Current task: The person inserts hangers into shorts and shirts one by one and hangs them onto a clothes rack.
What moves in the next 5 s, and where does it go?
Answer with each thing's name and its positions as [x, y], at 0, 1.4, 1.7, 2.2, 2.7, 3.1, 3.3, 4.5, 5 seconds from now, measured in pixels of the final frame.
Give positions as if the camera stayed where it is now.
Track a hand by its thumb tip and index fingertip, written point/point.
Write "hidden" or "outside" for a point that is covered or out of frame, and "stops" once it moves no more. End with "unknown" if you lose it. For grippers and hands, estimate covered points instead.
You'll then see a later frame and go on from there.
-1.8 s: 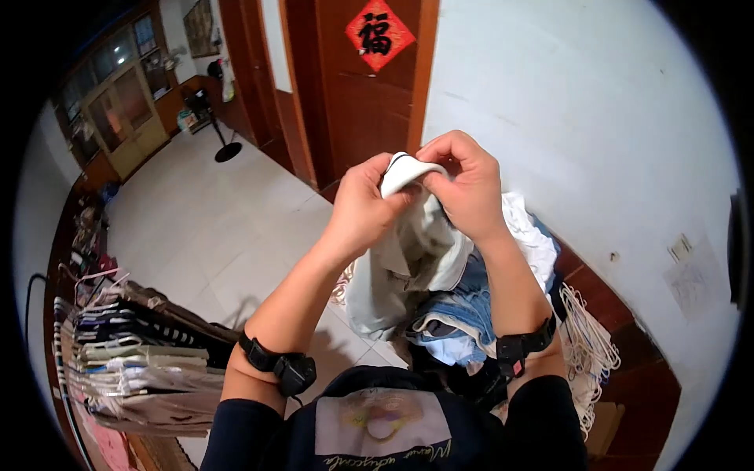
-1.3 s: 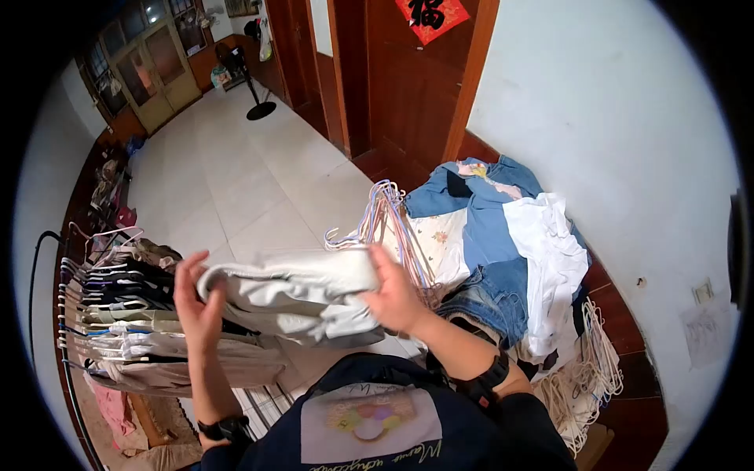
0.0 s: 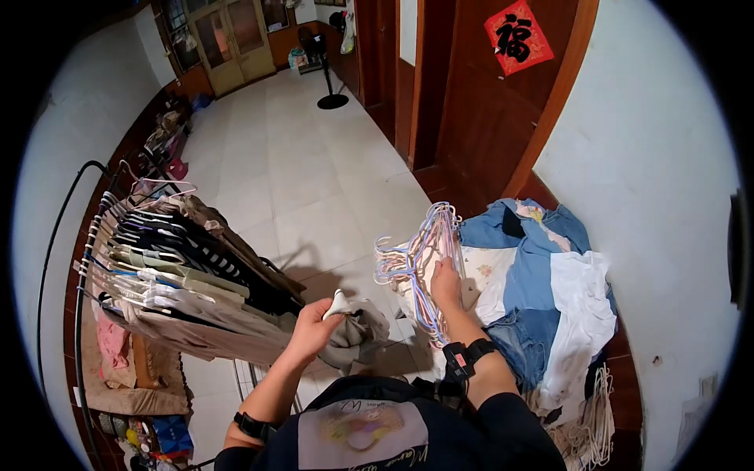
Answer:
light gray polo shirt: [351, 330] [311, 311] [286, 311] [319, 334] [311, 333] [293, 318] [298, 319] [318, 316] [321, 322]
pale pink hanger: hidden [376, 301] [359, 305] [349, 298] [313, 279] [286, 264] [289, 279] [259, 265] [281, 274]
left hand: [342, 314]/[347, 311] [304, 261]/[316, 263] [344, 294]/[345, 296] [329, 295]/[327, 284] [319, 274]/[308, 271] [291, 251]/[280, 244] [297, 266]/[291, 254] [279, 264]/[277, 263] [294, 271]/[288, 268]
right hand: [438, 260]/[441, 263] [396, 299]/[390, 296] [344, 301]/[346, 300] [358, 307]/[366, 303] [386, 296]/[397, 297] [386, 307]/[404, 281] [352, 306]/[365, 284] [429, 278]/[431, 276] [423, 272]/[411, 268]

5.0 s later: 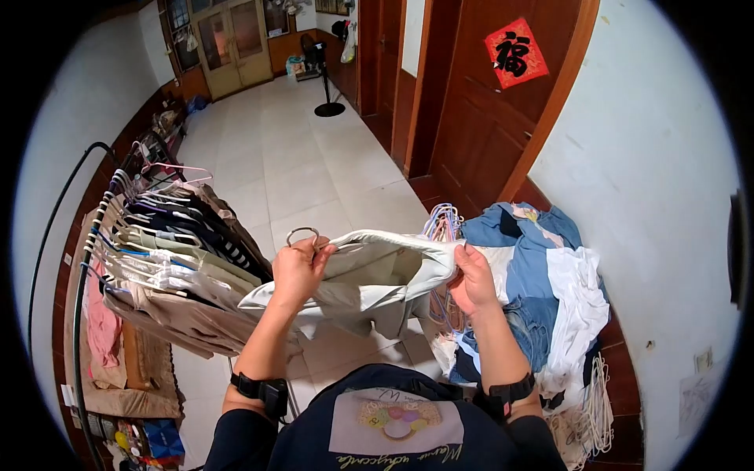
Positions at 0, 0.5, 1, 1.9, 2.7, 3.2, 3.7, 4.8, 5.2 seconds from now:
light gray polo shirt: [359, 294] [356, 300] [357, 293] [362, 294] [361, 291] [357, 292] [376, 308] [351, 306] [352, 317]
pale pink hanger: [318, 250] [306, 249] [315, 245] [354, 234] [386, 223] [393, 224] [370, 264] [296, 279] [351, 268]
left hand: [333, 247]/[325, 244] [323, 245]/[321, 247] [335, 241]/[335, 241] [306, 252]/[316, 230] [277, 256]/[277, 244] [256, 250]/[263, 252] [292, 274]/[293, 260] [277, 294]/[276, 293] [321, 285]/[319, 277]
right hand: [455, 245]/[444, 242] [411, 295]/[416, 293] [399, 268]/[410, 252] [396, 238]/[402, 226] [421, 229]/[425, 225] [428, 231]/[433, 229] [410, 263]/[414, 255] [450, 252]/[447, 244] [425, 256]/[423, 241]

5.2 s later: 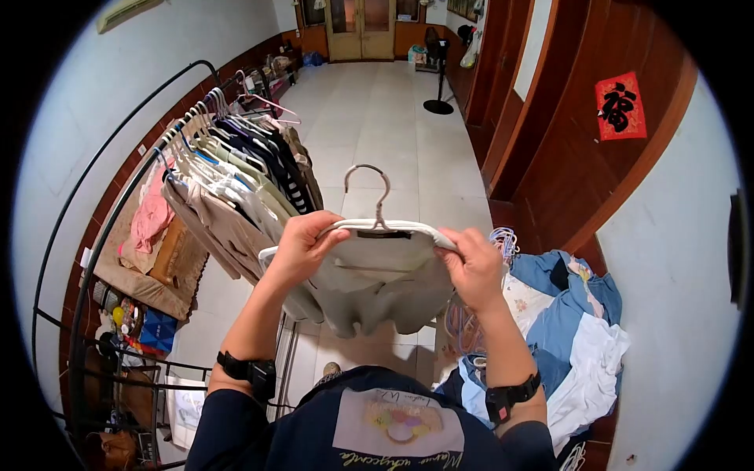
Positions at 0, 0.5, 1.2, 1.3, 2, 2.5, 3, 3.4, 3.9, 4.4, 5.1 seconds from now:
light gray polo shirt: [371, 286] [390, 293] [351, 317] [331, 311] [216, 254] [227, 249] [247, 250] [238, 248] stops
pale pink hanger: [379, 231] [385, 226] [321, 237] [288, 227] [174, 180] [185, 186] [210, 186] [180, 185] hidden hidden hidden
white collared shirt: [591, 371] [591, 371] [591, 371] [591, 371] [591, 371] [591, 371] [591, 371] [591, 371] [591, 371] [593, 387] [565, 386]
left hand: [345, 232]/[347, 225] [329, 238]/[328, 222] [262, 254]/[264, 250] [233, 249]/[236, 242] [155, 199]/[157, 197] [162, 198]/[165, 197] [170, 211]/[170, 203] [181, 237]/[171, 226] [348, 324]/[347, 324] [481, 383]/[479, 381] [540, 361]/[538, 362]
right hand: [449, 246]/[452, 231] [441, 243]/[439, 230] [381, 261]/[390, 255] [373, 258]/[382, 261] [206, 207]/[212, 214] [218, 212]/[227, 217] [258, 236]/[261, 227] [345, 305]/[349, 299] [484, 347]/[495, 342] [555, 411]/[557, 415] [537, 439]/[559, 435]

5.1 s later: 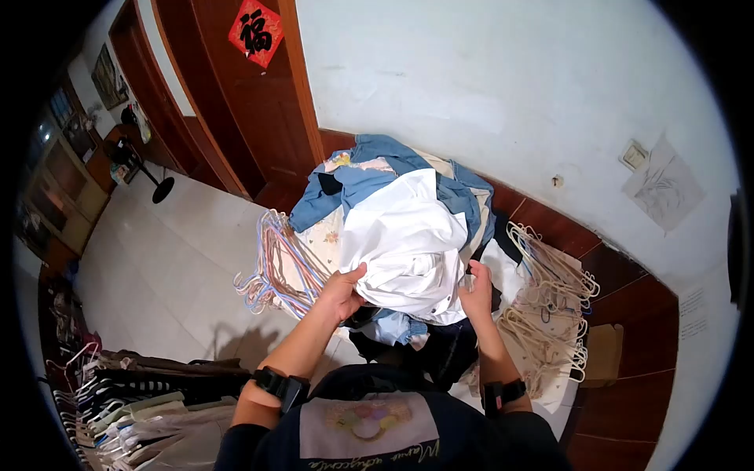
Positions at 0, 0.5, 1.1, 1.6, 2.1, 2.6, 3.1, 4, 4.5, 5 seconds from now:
white collared shirt: [403, 247] [397, 250] [177, 430] [150, 465] [181, 466] [210, 445] [212, 432] [193, 465] outside outside
blue hanger: hidden hidden hidden hidden hidden hidden [290, 260] [228, 260] [200, 394] [166, 381]
left hand: [364, 262]/[370, 261] [392, 279]/[369, 239] [235, 287]/[237, 271] [99, 442]/[89, 422] [194, 449]/[192, 446] [224, 449]/[222, 448] [229, 442]/[227, 441] [220, 434]/[218, 431] [205, 441]/[199, 431] [188, 449]/[177, 437]
right hand: [460, 285]/[468, 261] [432, 277]/[428, 261] [406, 256]/[385, 236] [230, 427]/[212, 418] [270, 405]/[267, 396] [292, 300]/[295, 295] [295, 297]/[299, 292] [247, 290]/[248, 263] [234, 422]/[221, 412] [203, 406]/[193, 403]

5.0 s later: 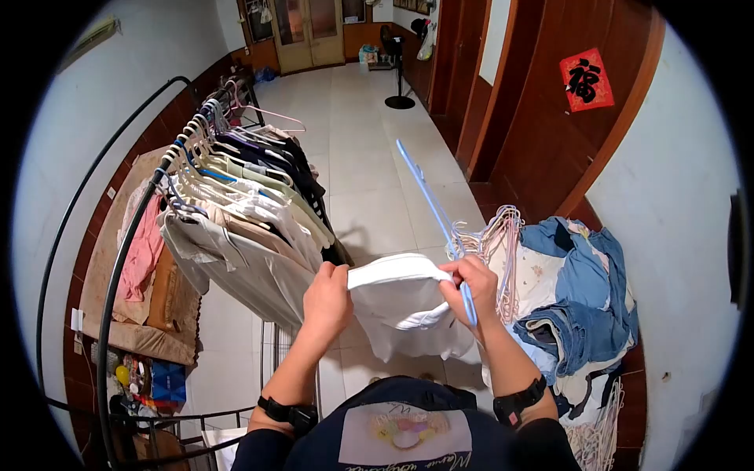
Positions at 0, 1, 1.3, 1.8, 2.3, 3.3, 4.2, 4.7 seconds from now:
white collared shirt: [406, 309] [383, 300] [382, 286] [390, 321] [428, 307] [426, 319] [442, 309] [444, 311]
blue hanger: [442, 230] [443, 313] [447, 308] [461, 304] [436, 251] [391, 261] [391, 272] [398, 276]
left hand: [343, 284]/[347, 266] [425, 291]/[429, 283] [432, 301]/[436, 285] [455, 298]/[449, 287] [446, 239]/[438, 221] [398, 253]/[387, 249] [394, 263]/[386, 263] [408, 263]/[399, 264]
right hand: [448, 278]/[446, 268] [437, 309]/[431, 302] [435, 301]/[441, 299] [462, 301]/[467, 286] [523, 290]/[517, 284] [506, 293]/[496, 283] [529, 281]/[521, 273] [537, 270]/[531, 259]

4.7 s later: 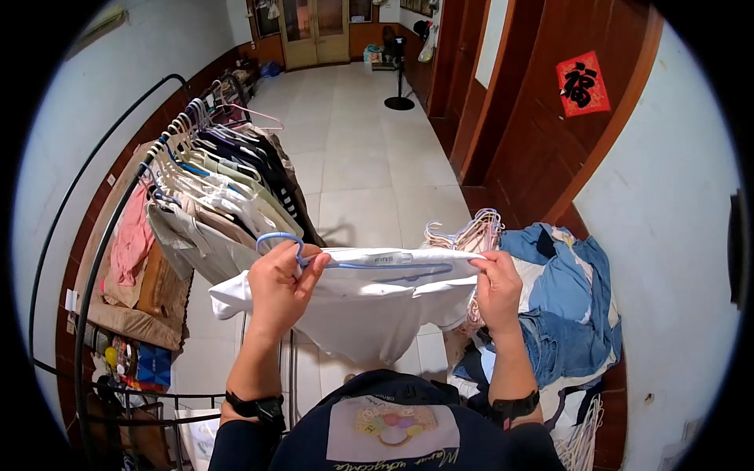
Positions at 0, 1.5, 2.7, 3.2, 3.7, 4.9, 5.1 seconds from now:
white collared shirt: [365, 306] [354, 303] [361, 312] [364, 312] [368, 292] [368, 284] [363, 294]
blue hanger: [316, 266] [337, 250] [338, 274] [369, 240] [387, 228] [337, 225] [347, 237]
left hand: [325, 255]/[318, 255] [295, 256]/[299, 241] [282, 255]/[280, 246] [265, 257]/[260, 239] [269, 256]/[270, 254] [289, 240]/[284, 234] [297, 254]/[289, 248]
right hand: [484, 273]/[475, 260] [420, 259]/[417, 243] [433, 274]/[421, 260] [454, 254]/[446, 242] [450, 240]/[447, 230] [461, 231]/[460, 226] [436, 250]/[438, 240]

